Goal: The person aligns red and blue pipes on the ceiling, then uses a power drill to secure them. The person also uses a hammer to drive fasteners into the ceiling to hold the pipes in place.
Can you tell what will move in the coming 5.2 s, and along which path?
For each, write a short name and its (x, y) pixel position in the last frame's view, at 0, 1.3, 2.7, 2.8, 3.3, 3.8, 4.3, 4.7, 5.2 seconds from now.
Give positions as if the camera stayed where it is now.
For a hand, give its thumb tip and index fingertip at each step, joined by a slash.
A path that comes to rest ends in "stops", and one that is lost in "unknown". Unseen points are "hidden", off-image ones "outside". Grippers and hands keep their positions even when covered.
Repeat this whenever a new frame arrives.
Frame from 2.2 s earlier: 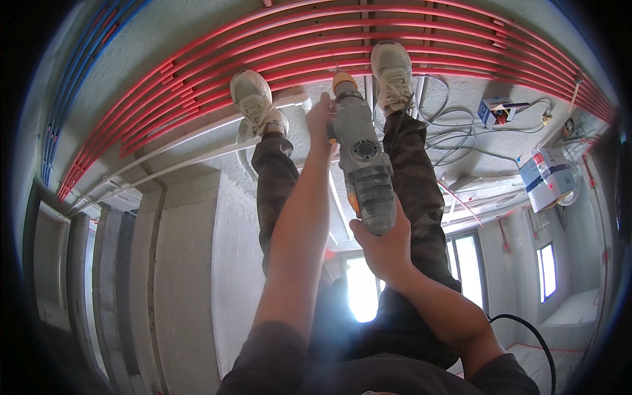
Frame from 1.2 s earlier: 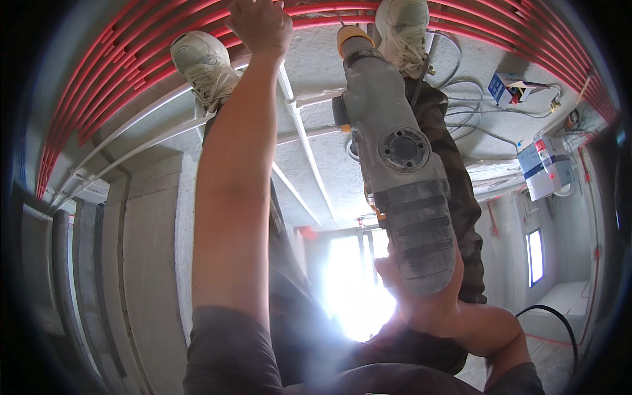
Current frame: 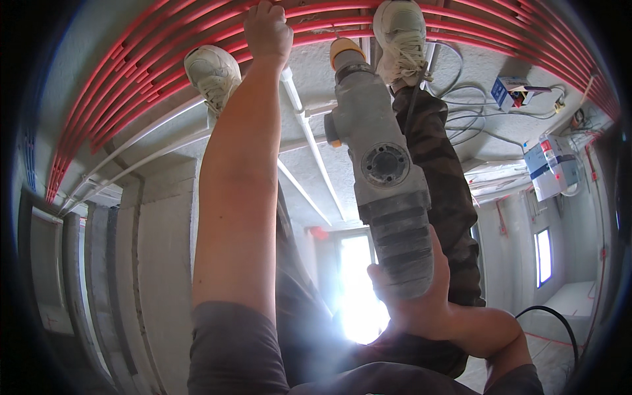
grey and orange rotary hammer drill: (382, 166) (337, 141) (323, 99) (321, 95) (323, 87) (326, 78) (326, 76) (315, 150) (301, 169)
left hand: (280, 16)/(282, 13) (310, 77)/(328, 76) (306, 49)/(322, 47) (307, 48)/(322, 45) (302, 44)/(316, 42) (299, 41)/(314, 39) (303, 41)/(316, 41) (306, 105)/(320, 105) (275, 124)/(287, 121)
right hand: (367, 272)/(389, 236) (329, 248)/(343, 204) (307, 176)/(326, 140) (303, 171)/(321, 134) (313, 156)/(329, 127) (315, 143)/(334, 113) (318, 152)/(343, 121) (333, 290)/(355, 242) (310, 287)/(320, 252)

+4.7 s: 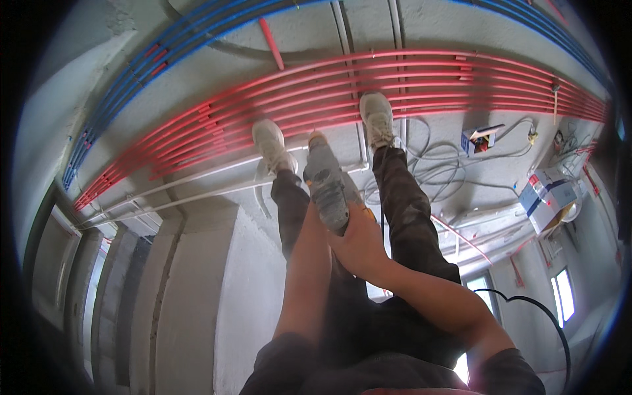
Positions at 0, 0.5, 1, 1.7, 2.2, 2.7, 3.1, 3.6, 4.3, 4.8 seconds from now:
grey and orange rotary hammer drill: (327, 183) (318, 195) (335, 246) (440, 205) (431, 180) stops
left hand: (323, 163)/(331, 164) (305, 174)/(312, 173) (246, 225)/(247, 221) (250, 196)/(249, 195) (317, 140)/(315, 133) (353, 108)/(352, 99) (459, 77)/(468, 63) (452, 80)/(463, 66) (443, 87)/(454, 73) (448, 91)/(458, 78)
right hand: (330, 230)/(341, 208) (319, 250)/(326, 227) (343, 266)/(352, 248) (434, 220)/(439, 214) (439, 196)/(440, 196) (469, 150)/(478, 148) (419, 138)/(424, 131) (505, 96)/(512, 95) (532, 69)/(545, 77) (535, 73)/(545, 80)

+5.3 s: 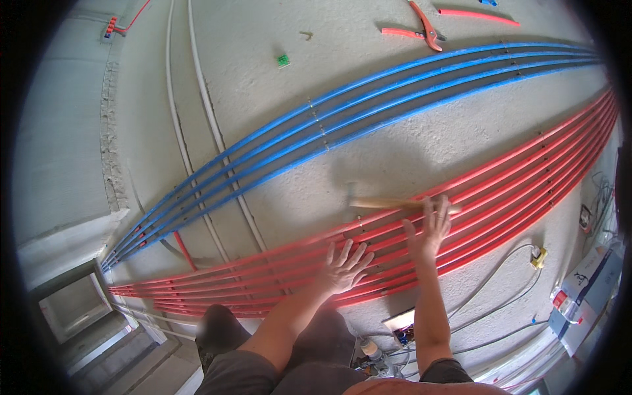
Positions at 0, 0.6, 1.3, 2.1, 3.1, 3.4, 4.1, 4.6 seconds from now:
wooden-handled hammer: (390, 203) (355, 197) (356, 201) (363, 174) (285, 305) (279, 320) stops
bunch of green wall plugs: (282, 61) (282, 61) (298, 45) hidden (251, 334) (244, 337) (242, 334) (248, 332)
left hand: (365, 274)/(371, 254) (329, 109)/(315, 82) (305, 50)/(306, 40) (176, 323)/(175, 320) (261, 334)/(255, 327) (255, 335)/(249, 329) (247, 332)/(247, 326) (249, 326)/(249, 321)
right hand: (407, 220)/(427, 198) (382, 212)/(399, 198) (373, 217)/(391, 202) (402, 186)/(420, 176) (305, 322)/(314, 317) (250, 333)/(255, 325) (248, 331)/(249, 325) (252, 323)/(252, 319)

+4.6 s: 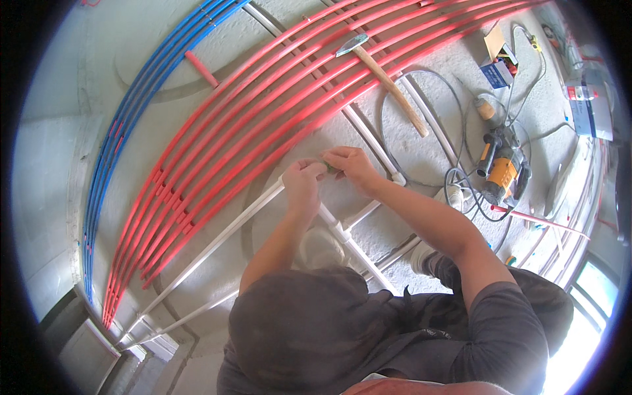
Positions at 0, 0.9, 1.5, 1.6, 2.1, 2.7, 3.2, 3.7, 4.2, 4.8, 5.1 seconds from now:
wooden-handled hammer: (385, 81) (385, 81) (385, 81) (385, 81) (387, 70) (393, 72) (387, 61) (375, 59) (379, 80) (383, 52) (383, 52)
bunch of green wall plugs: (328, 168) (325, 164) (345, 198) stops
single green wall plug: hidden hidden hidden hidden hidden (303, 125) (297, 127) (291, 128) (290, 125) (284, 127) (281, 128)
left hand: (322, 166)/(319, 159) (325, 168)/(319, 160) (320, 164)/(321, 155) (320, 164)/(322, 155) (294, 123)/(295, 116) (298, 135)/(300, 128) (291, 136)/(292, 129) (290, 134)/(289, 130) (286, 132)/(288, 125) (278, 133)/(282, 127) (277, 135)/(278, 128)
right hand: (327, 155)/(321, 157) (333, 165)/(327, 160) (359, 179)/(354, 166) (378, 141)/(377, 123) (406, 112)/(405, 101) (396, 104)/(398, 105) (384, 83)/(389, 85) (375, 91)/(379, 90) (389, 118)/(392, 113) (380, 73)/(390, 75) (380, 73)/(388, 75)

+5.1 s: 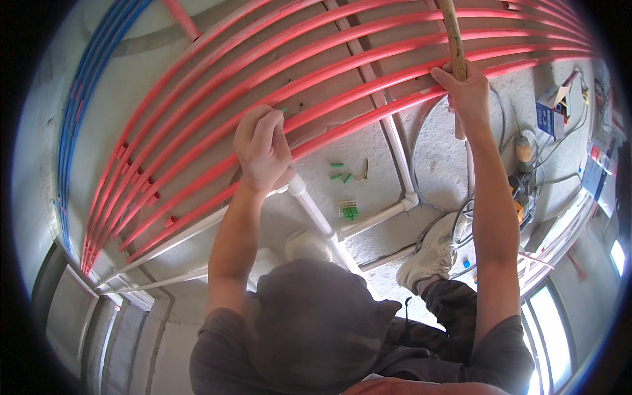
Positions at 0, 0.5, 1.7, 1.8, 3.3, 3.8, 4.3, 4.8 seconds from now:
wooden-handled hammer: (455, 49) (459, 53) (456, 55) (454, 53) (445, 43) (383, 80) (339, 27) (325, 40)
single green wall plug: (284, 112) (276, 104) (279, 109) (272, 108) hidden (258, 58) (258, 40) (259, 24)
left hand: (277, 119)/(281, 113) (270, 115)/(276, 107) (274, 114)/(272, 111) (270, 116)/(268, 113) (262, 108)/(265, 103) (252, 64)/(252, 63) (241, 26)/(242, 22) (253, 22)/(254, 18)
right hand: (436, 68)/(445, 74) (436, 65)/(444, 74) (431, 78)/(439, 68) (431, 78)/(438, 69) (426, 68)/(432, 73) (399, 144)/(400, 124) (355, 87)/(359, 65) (352, 102)/(353, 81)

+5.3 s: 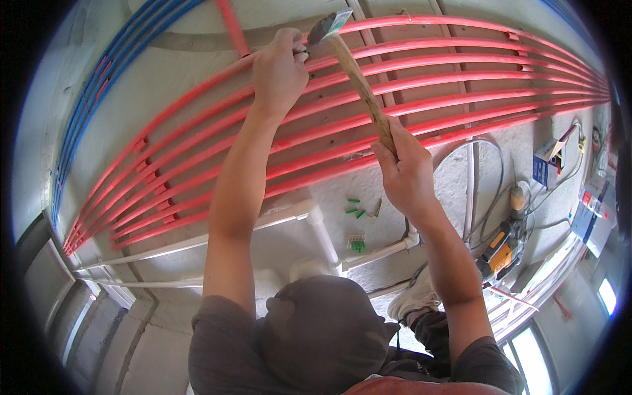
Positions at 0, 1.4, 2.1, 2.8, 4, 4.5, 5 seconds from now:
wooden-handled hammer: (362, 87) (343, 85) (429, 163) (375, 110) (352, 112) (349, 103) (348, 105)
single green wall plug: (354, 200) (354, 200) (334, 145) (308, 79) hidden hidden hidden
left hand: (300, 51)/(300, 38) (288, 50)/(283, 38) (350, 197)/(359, 189) (297, 79)/(306, 73) (308, 72)/(303, 49) (296, 80)/(284, 58) (296, 76)/(286, 55)
right hand: (377, 146)/(382, 118) (372, 138)/(374, 105) (428, 208)/(436, 189) (387, 161)/(394, 134) (376, 161)/(383, 129) (373, 163)/(381, 128) (378, 155)/(381, 122)

